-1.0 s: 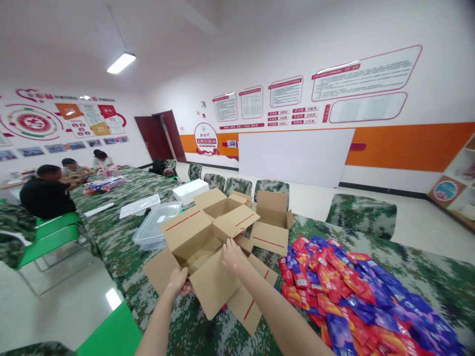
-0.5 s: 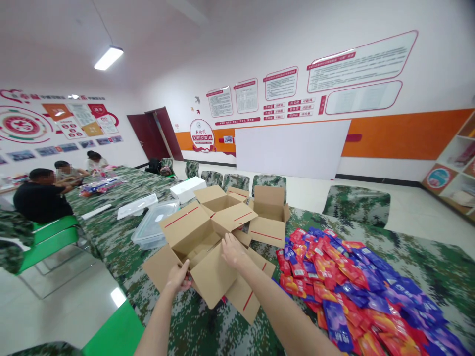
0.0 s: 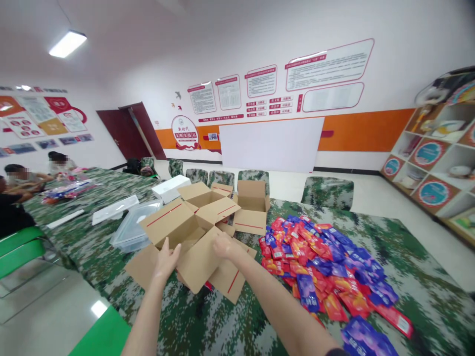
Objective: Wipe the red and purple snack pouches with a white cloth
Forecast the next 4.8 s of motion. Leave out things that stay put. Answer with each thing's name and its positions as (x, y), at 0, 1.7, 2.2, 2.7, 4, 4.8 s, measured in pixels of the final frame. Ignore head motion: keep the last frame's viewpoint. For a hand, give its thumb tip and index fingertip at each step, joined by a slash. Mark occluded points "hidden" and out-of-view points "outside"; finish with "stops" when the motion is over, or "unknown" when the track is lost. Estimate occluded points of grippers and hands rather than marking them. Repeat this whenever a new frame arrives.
open cardboard box: (186, 235) (186, 258) stops

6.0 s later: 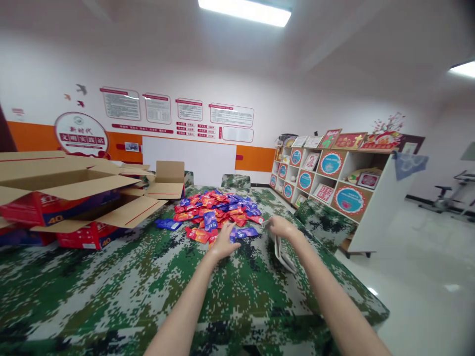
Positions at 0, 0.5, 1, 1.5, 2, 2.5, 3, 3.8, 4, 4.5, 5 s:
white cloth: (281, 249) (246, 244) (247, 211) (251, 266) (251, 256) (249, 256) (251, 252) (246, 239) (247, 242) (236, 240) (236, 241)
red snack pouch: (217, 245) (217, 245) (217, 245) (217, 245) (217, 245) (217, 245) (217, 245) (217, 245) (217, 245) (219, 245) (221, 255)
left hand: (239, 245)/(237, 224) (247, 225)/(246, 224) (240, 198)/(240, 195) (243, 276)/(245, 267) (241, 245)/(239, 241) (251, 255)/(251, 244) (248, 271)/(253, 253) (242, 233)/(245, 229) (243, 244)/(243, 234) (224, 262)/(222, 244) (224, 275)/(226, 253)
right hand: (274, 229)/(270, 229) (257, 225)/(255, 229) (277, 201)/(273, 207) (283, 272)/(283, 280) (274, 249)/(272, 250) (250, 252)/(250, 242) (257, 271)/(251, 253) (258, 237)/(250, 234) (251, 239)/(246, 233) (245, 244)/(235, 236) (237, 245)/(229, 237)

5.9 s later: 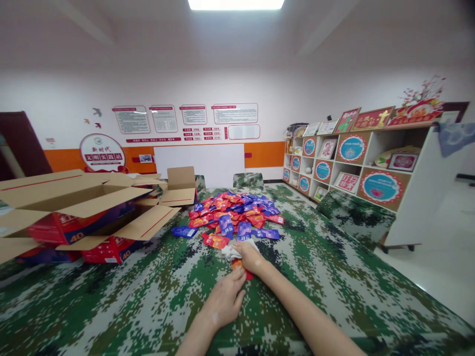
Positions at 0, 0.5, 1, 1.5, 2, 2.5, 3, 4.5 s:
white cloth: (237, 248) (236, 269) (237, 250) (256, 240) (259, 242) (240, 264) (235, 246) (260, 253)
red snack pouch: (242, 268) (239, 255) (240, 269) (244, 260) (242, 258) (239, 252) (243, 265) (173, 252)
left hand: (242, 293)/(251, 276) (242, 293)/(247, 286) (243, 293)/(252, 277) (254, 278)/(244, 257) (236, 265)/(239, 256) (248, 294)/(250, 273) (248, 293)/(248, 269) (173, 254)/(175, 250)
right hand: (238, 259)/(229, 253) (245, 273)/(230, 266) (237, 261)/(230, 259) (255, 241)/(251, 234) (259, 243)/(254, 236) (248, 273)/(233, 261) (238, 249)/(229, 248) (271, 259)/(256, 248)

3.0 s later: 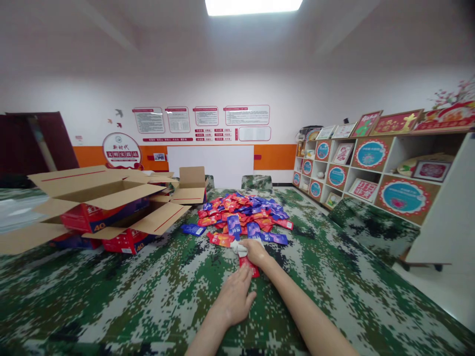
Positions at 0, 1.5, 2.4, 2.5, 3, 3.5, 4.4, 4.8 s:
white cloth: (242, 247) (267, 257) (268, 257) (268, 258) (268, 255) (271, 250) (250, 253) (247, 270)
red snack pouch: (249, 267) (182, 248) (177, 253) stops
purple snack pouch: (193, 229) (193, 229) (188, 225) (189, 225) (215, 215) (255, 264) (251, 269) (251, 269)
left hand: (254, 295)/(255, 272) (182, 250)/(185, 246) (207, 233)/(207, 226) (206, 234)/(207, 227) (214, 224)/(216, 217) (257, 280)/(253, 264) (254, 299)/(256, 273) (255, 301)/(258, 277)
right hand: (245, 251)/(237, 249) (278, 265)/(264, 252) (277, 264)/(264, 252) (277, 264)/(264, 252) (279, 262)/(265, 250) (281, 255)/(269, 249) (253, 259)/(246, 256) (253, 273)/(243, 269)

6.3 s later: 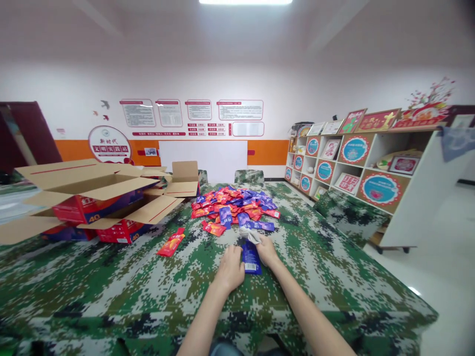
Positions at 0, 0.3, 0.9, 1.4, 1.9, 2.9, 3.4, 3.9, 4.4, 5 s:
white cloth: (251, 235) (247, 243) (244, 240) (254, 237) (256, 236) (251, 237) (257, 232) (240, 244) (237, 241) (238, 256)
purple snack pouch: (251, 257) (251, 259) (250, 259) (252, 256) (246, 251) (160, 241) (163, 239) stops
red snack pouch: (214, 228) (214, 228) (214, 228) (214, 228) (214, 228) (214, 228) (221, 235) (245, 251) (244, 256) (242, 244)
left hand: (242, 263)/(245, 255) (254, 290)/(260, 268) (252, 287)/(259, 268) (258, 261)/(244, 247) (245, 256)/(244, 243) (189, 231)/(190, 224) (232, 243)/(233, 237) (249, 274)/(255, 258) (248, 280)/(252, 258) (248, 281)/(252, 264)
right hand: (254, 237)/(248, 233) (257, 251)/(246, 240) (250, 244)/(241, 240) (259, 242)/(251, 233) (259, 238)/(255, 232) (258, 242)/(250, 234) (260, 235)/(255, 228) (251, 250)/(241, 240) (241, 244)/(235, 242) (245, 260)/(233, 253)

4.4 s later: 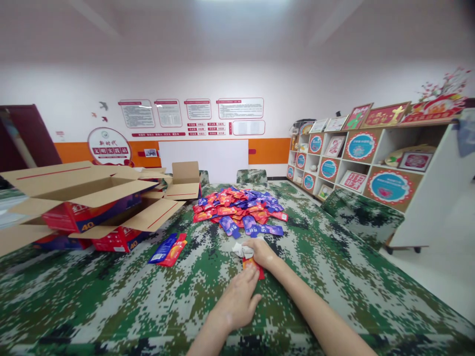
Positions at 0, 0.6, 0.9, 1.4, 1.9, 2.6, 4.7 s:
white cloth: (244, 249) (247, 269) (245, 249) (267, 240) (274, 242) (237, 264) (266, 241)
red snack pouch: (253, 267) (250, 253) (253, 268) (257, 261) (246, 257) (240, 250) (175, 234)
left hand: (260, 299)/(263, 271) (260, 300)/(264, 278) (259, 299)/(263, 272) (273, 285)/(258, 258) (242, 260)/(246, 249) (251, 292)/(252, 276) (166, 233)/(167, 233)
right hand: (249, 253)/(241, 251) (255, 273)/(242, 265) (250, 253)/(243, 252) (267, 241)/(263, 236) (273, 243)/(271, 239) (244, 268)/(233, 262) (266, 243)/(266, 236)

